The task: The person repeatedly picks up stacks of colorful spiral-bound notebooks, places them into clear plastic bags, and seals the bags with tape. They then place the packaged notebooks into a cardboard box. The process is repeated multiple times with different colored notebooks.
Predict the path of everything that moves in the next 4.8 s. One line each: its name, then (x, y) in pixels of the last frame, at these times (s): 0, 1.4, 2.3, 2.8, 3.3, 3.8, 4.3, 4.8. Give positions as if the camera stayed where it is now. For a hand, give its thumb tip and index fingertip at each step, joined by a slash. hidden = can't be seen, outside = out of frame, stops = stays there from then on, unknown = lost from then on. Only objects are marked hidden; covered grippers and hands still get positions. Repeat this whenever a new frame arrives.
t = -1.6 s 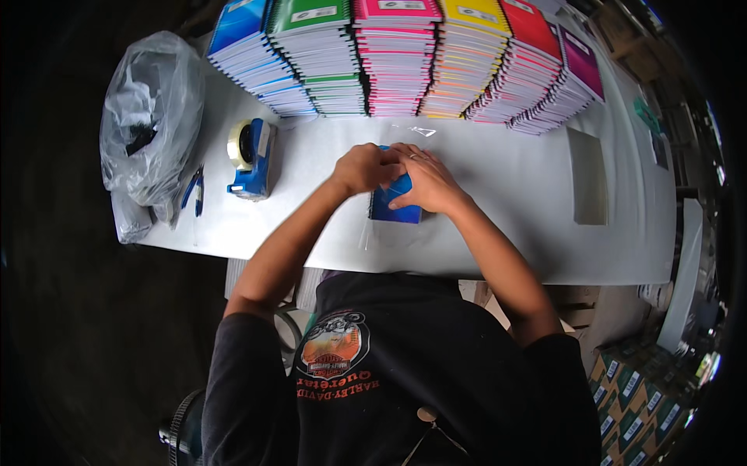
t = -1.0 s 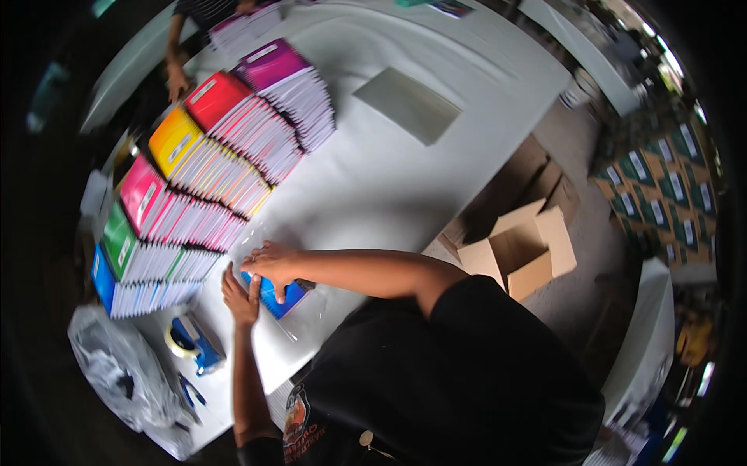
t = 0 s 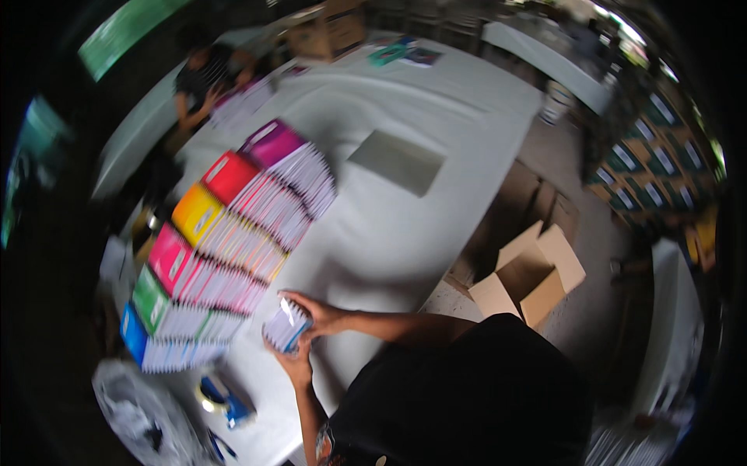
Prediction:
left hand: (305, 338)/(266, 329) (274, 328)/(284, 323) (273, 333)/(271, 322) (263, 344)/(253, 325) (290, 339)/(273, 331) (316, 341)/(273, 324) (259, 307)/(258, 298) (287, 324)/(284, 311)
right hand: (300, 343)/(280, 295) (293, 317)/(288, 315) (293, 326)/(282, 307) (288, 323)/(280, 303) (291, 314)/(287, 295) (303, 343)/(291, 312) (302, 345)/(287, 331) (308, 337)/(295, 329)

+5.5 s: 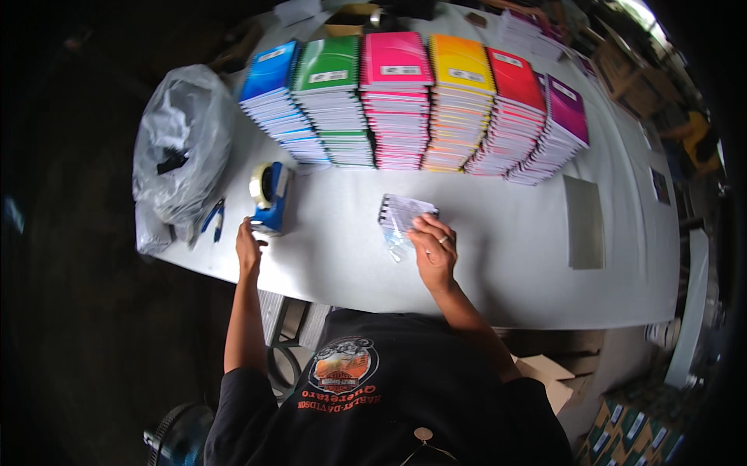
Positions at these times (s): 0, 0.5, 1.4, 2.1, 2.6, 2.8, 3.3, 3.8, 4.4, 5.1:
plastic-wrapped notebook bundle: (405, 221) (407, 221) (389, 224) (397, 224) (400, 215) (407, 216) (409, 223) (404, 217) stops
left hand: (242, 219)/(253, 220) (249, 229)/(262, 231) (390, 248)/(375, 262) (373, 232)/(382, 197) (389, 238)/(370, 181) (395, 205)/(401, 190) (403, 211)/(400, 190) (407, 244)/(376, 189) (400, 240)/(401, 219) (392, 197)/(383, 152)
right hand: (412, 234)/(412, 233) (411, 235)/(413, 233) (397, 253)/(392, 214) (427, 222)/(415, 193) (393, 241)/(422, 189) (413, 215)/(416, 192) (428, 212)/(434, 187) (396, 232)/(426, 196) (418, 206)/(423, 204) (398, 243)/(397, 217)

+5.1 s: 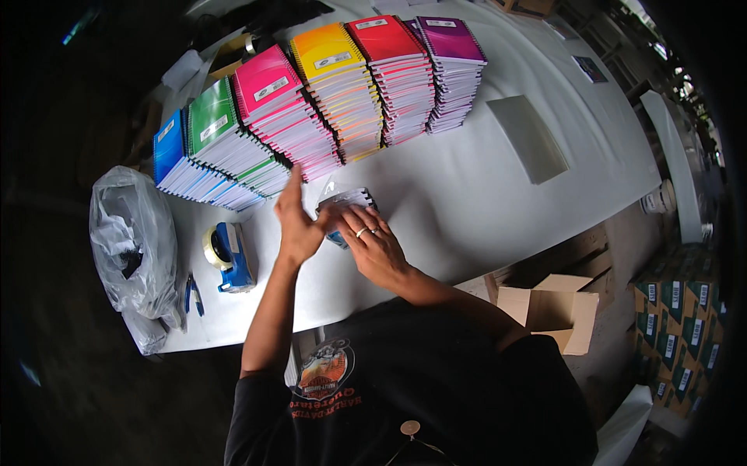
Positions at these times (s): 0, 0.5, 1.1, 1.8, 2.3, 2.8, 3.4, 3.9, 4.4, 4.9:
strip of clear tape: hidden hidden hidden (243, 308) (344, 234) (269, 314) (348, 234) hidden hidden hidden
left hand: (325, 202)/(298, 166) (342, 211)/(343, 200) (337, 244)/(337, 232) (236, 306)/(244, 306) (345, 226)/(353, 250) (258, 324)/(303, 305) (346, 231)/(352, 248) (219, 266)/(218, 271) (239, 303)/(244, 306) (352, 225)/(358, 246)
right hand: (352, 241)/(339, 218) (345, 244)/(342, 225) (353, 225)/(342, 211) (354, 225)/(351, 210) (351, 233)/(342, 211) (352, 222)/(342, 185) (353, 233)/(337, 209) (362, 221)/(338, 203) (362, 221)/(344, 206) (362, 227)/(344, 209)

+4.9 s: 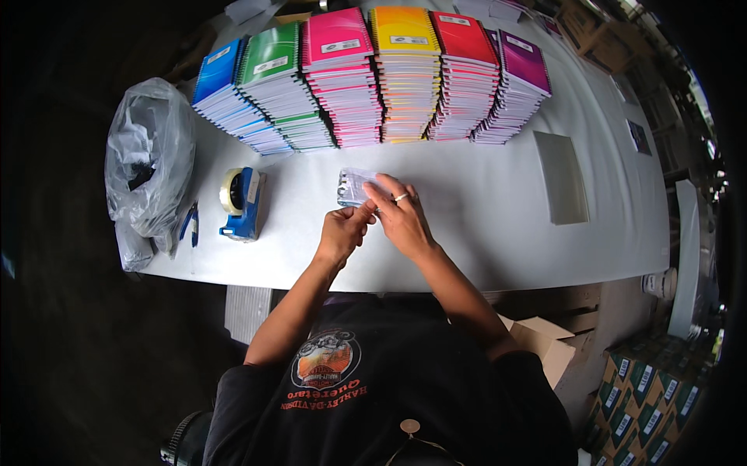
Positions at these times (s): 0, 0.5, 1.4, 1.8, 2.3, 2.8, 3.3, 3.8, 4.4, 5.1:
plastic-wrapped notebook bundle: (363, 190) (361, 191) (587, 256) (604, 226) (604, 206) stops
single clear plastic wrapper: hidden hidden hidden (561, 176) (542, 182) (433, 198) (309, 174) (340, 184) (369, 212) (366, 213)
stack of clear plastic wrappers: (561, 177) (561, 177) (561, 177) (561, 177) (561, 177) (561, 177) (561, 177) (561, 177) (561, 177) (579, 164)
left hand: (373, 202)/(372, 224) (315, 210)/(305, 206) (547, 210)/(558, 183) (551, 203)/(557, 185) (515, 204)/(516, 197) (409, 254)/(423, 240) (289, 178)/(300, 170) (300, 180)/(310, 176) (309, 191)/(310, 190) (351, 195)/(329, 168)
right hand: (382, 207)/(370, 184) (377, 199)/(366, 167) (569, 268)/(579, 262) (590, 234)/(600, 228) (529, 194)/(537, 194) (439, 238)/(441, 235) (402, 267)/(442, 207) (407, 231)/(397, 224) (507, 237)/(540, 241) (584, 206)/(592, 189)

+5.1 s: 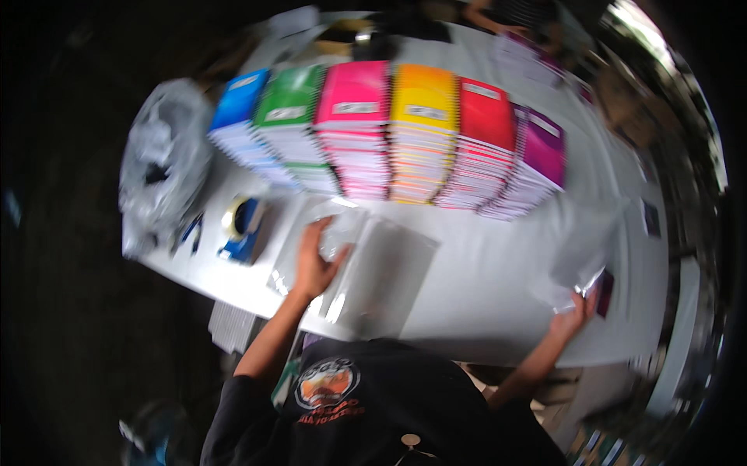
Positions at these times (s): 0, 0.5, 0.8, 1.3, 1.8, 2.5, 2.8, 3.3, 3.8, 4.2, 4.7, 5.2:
single clear plastic wrapper: (356, 268) (305, 281) (305, 281) (363, 267) (382, 273) (365, 275) stops
stack of clear plastic wrappers: (580, 250) (173, 155) (211, 194) (225, 193) stops
purple spiral notebook: (544, 146) (544, 146) (544, 146) (544, 146) (544, 143) (374, 266) (367, 293) stops
red spiral notebook: (484, 113) (484, 113) (484, 113) (484, 113) (484, 113) (484, 113) (484, 110) (481, 191) (390, 260) (385, 272) stops
red spiral notebook: hidden hidden hidden hidden hidden hidden hidden (441, 142) (343, 248) (360, 266) stops
yellow spiral notebook: (424, 97) (424, 97) (424, 97) (424, 97) (424, 97) (424, 97) (424, 97) (424, 97) (424, 97) (424, 97) (590, 139) (412, 257)
yellow spiral notebook: hidden hidden hidden hidden hidden hidden hidden hidden hidden hidden (420, 98) (291, 92)
left hand: (346, 248)/(330, 218) (175, 196)/(172, 182) (189, 176)/(163, 162) (352, 287)/(332, 255) (372, 277)/(369, 239) (345, 278)/(341, 252) (408, 212)/(415, 178) (431, 127)/(426, 109) (336, 249)/(333, 254) (365, 235)/(347, 209) (407, 126)/(415, 111) (281, 143)/(277, 116)
right hand: (574, 294)/(588, 278) (408, 426)/(405, 410) outside (397, 304)/(409, 274) (552, 165)/(578, 165) (387, 290)/(403, 265) (502, 125)/(523, 120) (479, 164)/(486, 132) (392, 273)/(409, 264) (429, 207)/(439, 190) (618, 161)/(616, 132) (439, 298)/(446, 257)

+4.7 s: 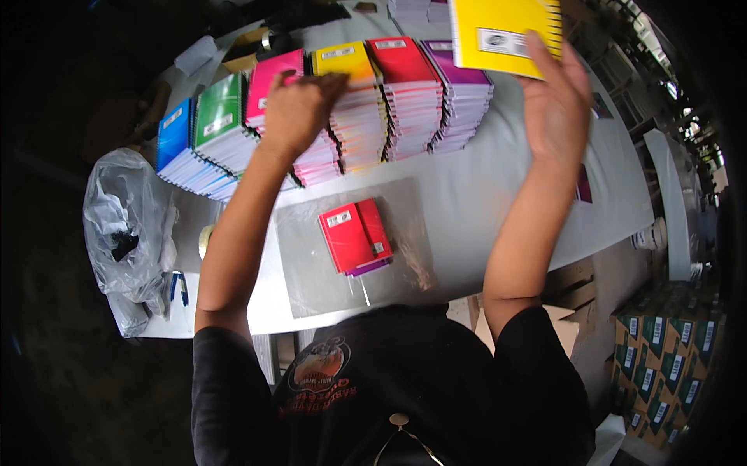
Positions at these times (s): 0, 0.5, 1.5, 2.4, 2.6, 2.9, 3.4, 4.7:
yellow spiral notebook: (505, 29) (390, 191) (366, 231) hidden hidden hidden hidden hidden
yellow spiral notebook: (343, 65) (227, 89) (319, 237) (319, 237) (319, 237) (319, 237) (319, 237) hidden
pink spiral notebook: (272, 82) (272, 82) (308, 80) (371, 230) (371, 230) (371, 230) (371, 230) hidden
pink spiral notebook: hidden hidden (269, 84) (338, 230) (338, 230) (338, 230) (338, 230) hidden
green spiral notebook: (218, 110) (218, 110) (218, 110) (218, 110) (220, 105) (243, 154) (357, 221) (390, 239)
blue spiral notebook: (174, 133) (174, 133) (174, 133) (174, 133) (174, 133) (174, 133) (179, 124) (369, 246)
left hand: (341, 91)/(343, 76) (232, 132)/(221, 107) (293, 117)/(284, 85) (321, 223)/(315, 193) (231, 137)/(220, 111) (232, 197)/(227, 187) (187, 159)/(162, 122) (357, 261)/(312, 216)
right hand: (539, 41)/(528, 21) (432, 225)/(422, 187) (327, 83)/(336, 81) (391, 237)/(397, 230) (385, 230)/(388, 220) (416, 214)/(410, 213) (370, 236)/(390, 203) (375, 259)/(376, 219)

